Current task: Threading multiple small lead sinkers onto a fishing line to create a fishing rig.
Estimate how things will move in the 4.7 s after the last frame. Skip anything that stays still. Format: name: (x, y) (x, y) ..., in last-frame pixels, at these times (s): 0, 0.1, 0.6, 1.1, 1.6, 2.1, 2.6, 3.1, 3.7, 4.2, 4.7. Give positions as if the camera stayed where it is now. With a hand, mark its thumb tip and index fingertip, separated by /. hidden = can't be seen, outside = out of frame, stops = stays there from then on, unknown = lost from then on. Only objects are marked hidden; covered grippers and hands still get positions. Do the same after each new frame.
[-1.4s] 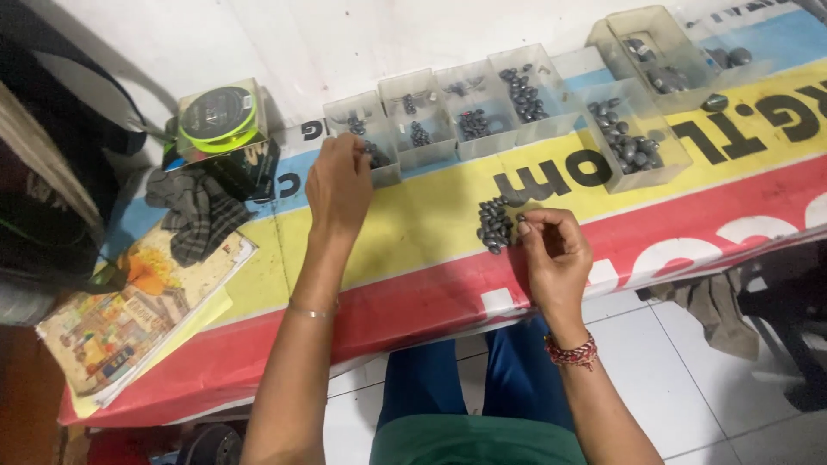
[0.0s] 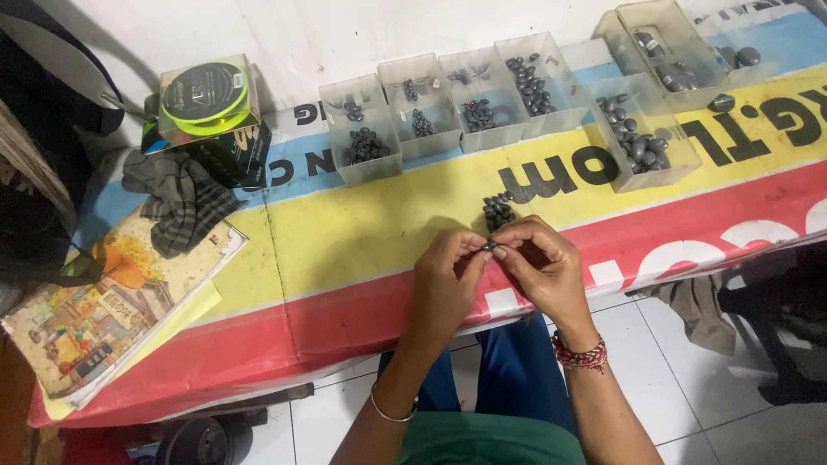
small gray lead sinker: (487, 247) (484, 247) (490, 253) (489, 253) (479, 249) (488, 283) (473, 279) (464, 281) (458, 272) (462, 272) (466, 275)
small gray lead sinker: hidden hidden hidden hidden (517, 232) (507, 268) (481, 279) hidden hidden hidden hidden
left hand: (485, 254)/(482, 243) (485, 254)/(481, 243) (494, 263)/(485, 252) (487, 263)/(482, 251) (480, 258)/(478, 250) (489, 290)/(485, 276) (473, 287)/(468, 276) (465, 292)/(462, 280) (459, 280)/(457, 268) (464, 283)/(455, 272) (464, 285)/(463, 274)
right hand: (488, 248)/(490, 240) (489, 249)/(490, 241) (419, 185)/(417, 177) (402, 144)/(395, 141) (523, 241)/(521, 227) (498, 280)/(504, 266) (476, 288)/(479, 272) (394, 136)/(393, 146) (496, 228)/(493, 224) (500, 251)/(496, 247) (481, 281)/(479, 266)

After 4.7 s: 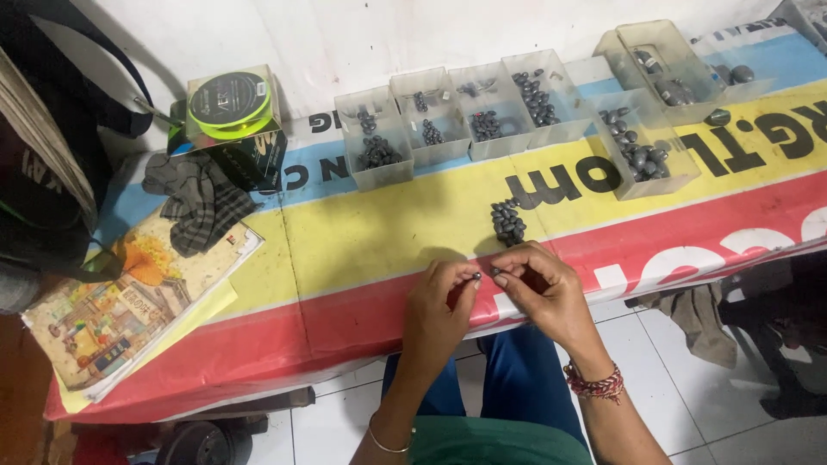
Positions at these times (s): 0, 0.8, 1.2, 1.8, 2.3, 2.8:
small gray lead sinker: hidden hidden hidden (508, 260) (484, 273) (506, 254)
left hand: (475, 285)/(474, 273) (472, 283)/(470, 274) (469, 281)/(467, 272) (472, 286)/(467, 274) (473, 281)/(474, 272) (371, 136)/(375, 129)
right hand: (492, 280)/(491, 266) (396, 139)/(398, 148) (455, 182)/(471, 192) (515, 261)/(510, 263) (486, 282)/(478, 268) (509, 260)/(504, 246)

